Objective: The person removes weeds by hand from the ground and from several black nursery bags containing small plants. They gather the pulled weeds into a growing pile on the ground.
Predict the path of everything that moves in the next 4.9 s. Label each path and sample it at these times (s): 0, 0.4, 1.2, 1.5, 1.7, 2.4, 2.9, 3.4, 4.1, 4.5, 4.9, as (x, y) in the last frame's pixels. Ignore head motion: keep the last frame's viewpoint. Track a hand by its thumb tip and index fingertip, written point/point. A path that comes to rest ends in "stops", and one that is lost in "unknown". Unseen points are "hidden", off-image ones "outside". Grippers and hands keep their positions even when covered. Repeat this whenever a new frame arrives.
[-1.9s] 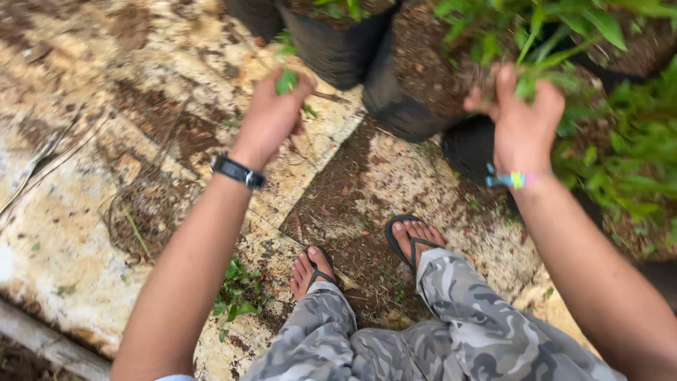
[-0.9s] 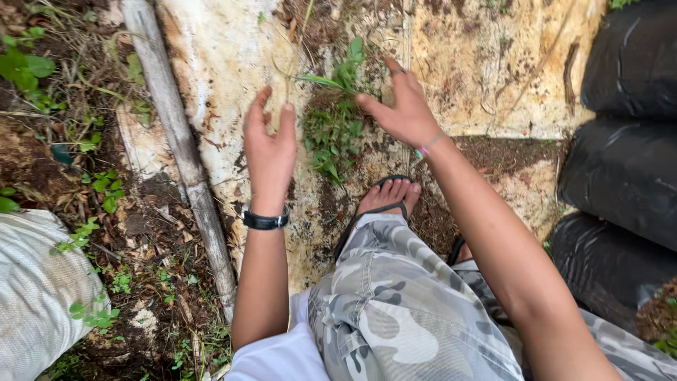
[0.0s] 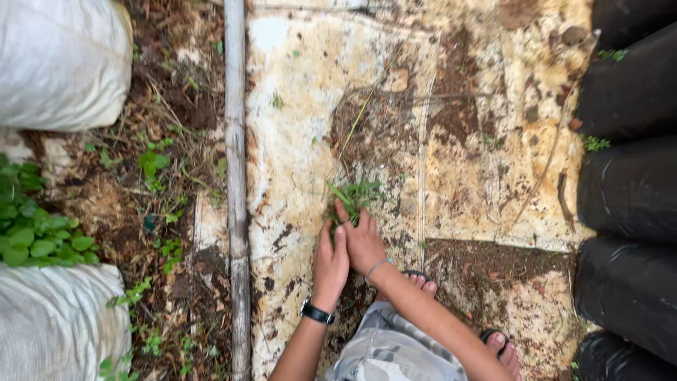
bundle of leafy green weeds: (352, 201) (347, 211) (390, 164) (459, 148) (467, 138) outside outside outside hidden hidden hidden
left hand: (338, 230)/(326, 222) (330, 226)/(317, 217) (324, 217)/(302, 198) (342, 212)/(327, 190) (329, 198)/(305, 177) (327, 206)/(301, 178) (318, 194)/(301, 185) (353, 63)/(332, 82) outside outside outside
right hand: (344, 237)/(339, 202) (346, 246)/(333, 213) (389, 166)/(418, 145) (457, 146)/(483, 130) (470, 136)/(493, 119) outside outside outside outside outside outside

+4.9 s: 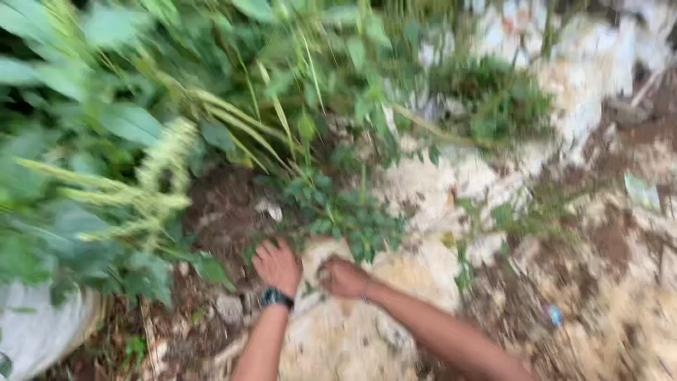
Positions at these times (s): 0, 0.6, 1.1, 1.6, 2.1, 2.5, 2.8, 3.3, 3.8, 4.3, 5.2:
handful of small green weeds: hidden (285, 239) (282, 268) (280, 300) (281, 253) (281, 221) (296, 240) (286, 227) (309, 249) (301, 265) (288, 230)
left hand: (295, 240)/(275, 225) (268, 251)/(264, 250) (271, 269)/(267, 267) (286, 295)/(279, 299) (270, 274)/(262, 259) (285, 220)/(273, 216) (288, 241)/(281, 240) (294, 234)/(288, 246) (313, 251)/(310, 259) (307, 262)/(298, 259) (298, 244)/(296, 247)
right hand: (316, 279)/(311, 272) (314, 286)/(310, 276) (307, 280)/(305, 275) (298, 262)/(299, 242) (296, 248)/(298, 246) (314, 287)/(316, 277) (316, 251)/(302, 231) (333, 206)/(328, 196) (329, 223)/(330, 212) (330, 221)/(334, 220) (381, 275)/(386, 273)

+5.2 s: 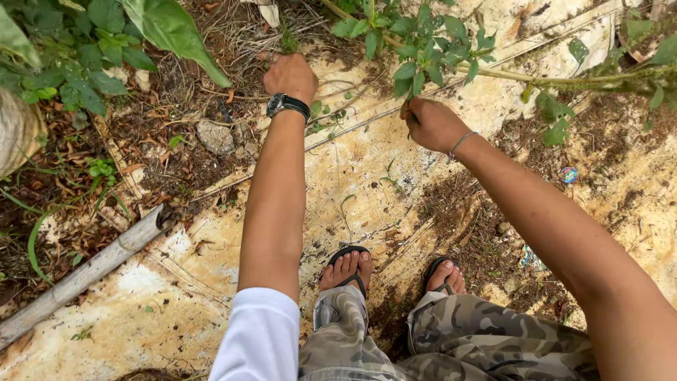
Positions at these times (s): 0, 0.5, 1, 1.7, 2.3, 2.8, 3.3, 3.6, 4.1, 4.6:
handful of small green weeds: (288, 44) (291, 104) (296, 173) (307, 156) (338, 172) (312, 124) (282, 69) (359, 152) (478, 208) (465, 211)
bunch of tiny weed sprigs: hidden (371, 101) (292, 49) (345, 110) (428, 150) (325, 128) (456, 117) (494, 189) (542, 281) (581, 356)
left hand: (301, 67)/(299, 72) (329, 131)/(325, 139) (307, 156)/(297, 166) (323, 139)/(320, 155) (352, 161)/(348, 172) (318, 83)/(280, 68) (296, 57)/(290, 64) (387, 139)/(372, 154) (504, 197)/(495, 202) (485, 196)/(489, 202)
right hand: (405, 118)/(409, 116) (356, 105)/(368, 100) (286, 59)/(309, 51) (365, 114)/(371, 112) (421, 157)/(432, 167) (329, 134)/(335, 125) (443, 118)/(438, 123) (517, 161)/(520, 159) (566, 306)/(568, 307) (578, 353)/(580, 358)

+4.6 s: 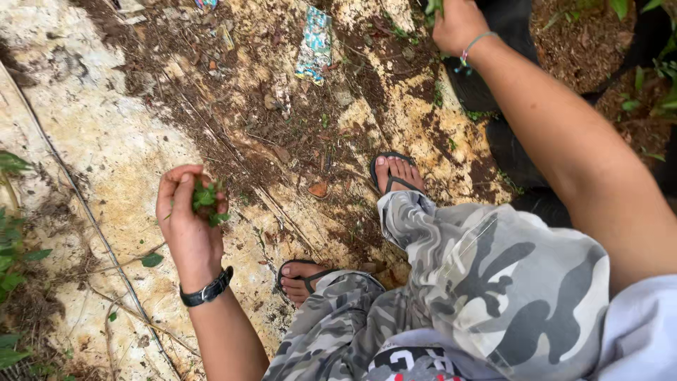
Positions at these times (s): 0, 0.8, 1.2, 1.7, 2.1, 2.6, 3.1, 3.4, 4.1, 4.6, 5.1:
handful of small green weeds: (206, 201) (267, 124) (343, 51) (357, 81) (359, 97) (356, 75) (326, 52) (320, 44) (330, 39) (335, 30) (355, 17)
bunch of tiny weed sprigs: (433, 6) (397, 51) (411, 102) (417, 75) (424, 62) (401, 53) hidden hidden hidden hidden hidden
left hand: (187, 176)/(194, 173) (277, 103)/(281, 110) (354, 33)/(349, 42) (368, 63)/(372, 70) (369, 80)/(372, 87) (358, 44)/(366, 59) (321, 25)/(331, 32) (305, 10)/(320, 29) (319, 14)/(328, 28) (324, 6)/(335, 16) outside
right hand: (428, 11)/(435, 6) (393, 58)/(398, 54) (410, 106)/(420, 92) (426, 84)/(430, 72) (423, 66)/(435, 62) (391, 53)/(390, 56) (331, 77)/(332, 62) (337, 47)/(330, 25) outside outside outside

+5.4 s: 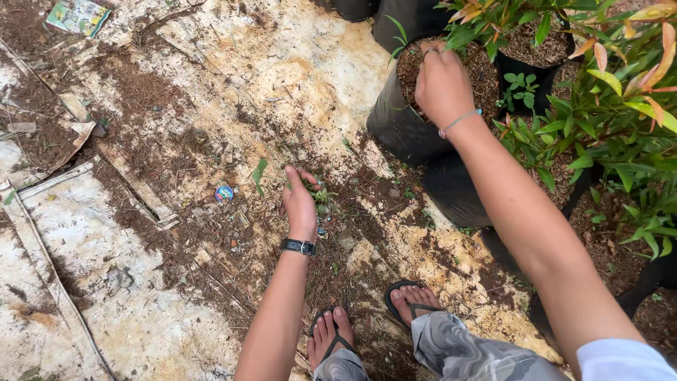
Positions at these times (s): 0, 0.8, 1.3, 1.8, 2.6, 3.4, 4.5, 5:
handful of small green weeds: (318, 195) (317, 205) (323, 190) (315, 175) hidden hidden hidden hidden
left hand: (287, 166)/(312, 181) (289, 175)/(314, 188) (290, 164)/(319, 175) (293, 153)/(308, 157) outside outside outside outside
right hand: (419, 64)/(421, 47) (442, 53)/(457, 30) unknown

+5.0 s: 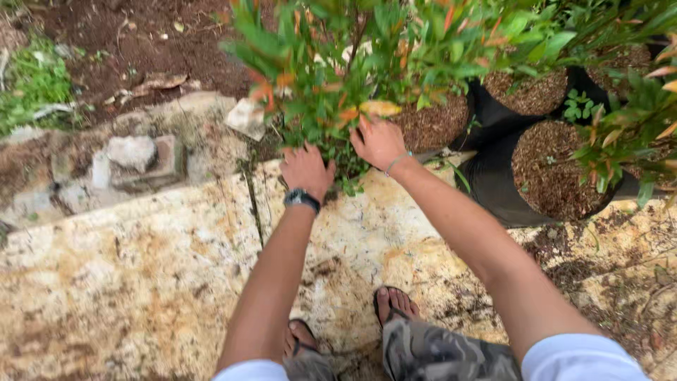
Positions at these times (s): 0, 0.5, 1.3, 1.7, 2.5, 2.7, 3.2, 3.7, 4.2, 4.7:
clump of small-leaved weeds: hidden hidden (380, 123) (391, 115) (372, 143) (354, 178) (356, 164) (357, 151) (381, 159) (393, 129)
narrow-leaved weed sprigs: hidden hidden (323, 139) (319, 142) (292, 133) (284, 131) (281, 128) (293, 128) (294, 124) (320, 127)
left hand: (338, 162)/(308, 146) (363, 172)/(327, 161) (337, 167)/(340, 162) (344, 172)/(337, 170) (304, 126)/(296, 116) (295, 127)/(287, 133) (293, 114)/(286, 111) (306, 111)/(295, 102) (306, 114)/(303, 103) (331, 124)/(318, 111)
right hand: (342, 133)/(353, 124) (353, 140)/(360, 120) (386, 122)/(391, 119) (404, 106)/(392, 106) (358, 152)/(372, 134) (348, 172)/(361, 151) (366, 153)/(377, 145) (360, 161)/(364, 151) (374, 155)/(378, 146) (389, 140)/(392, 123)

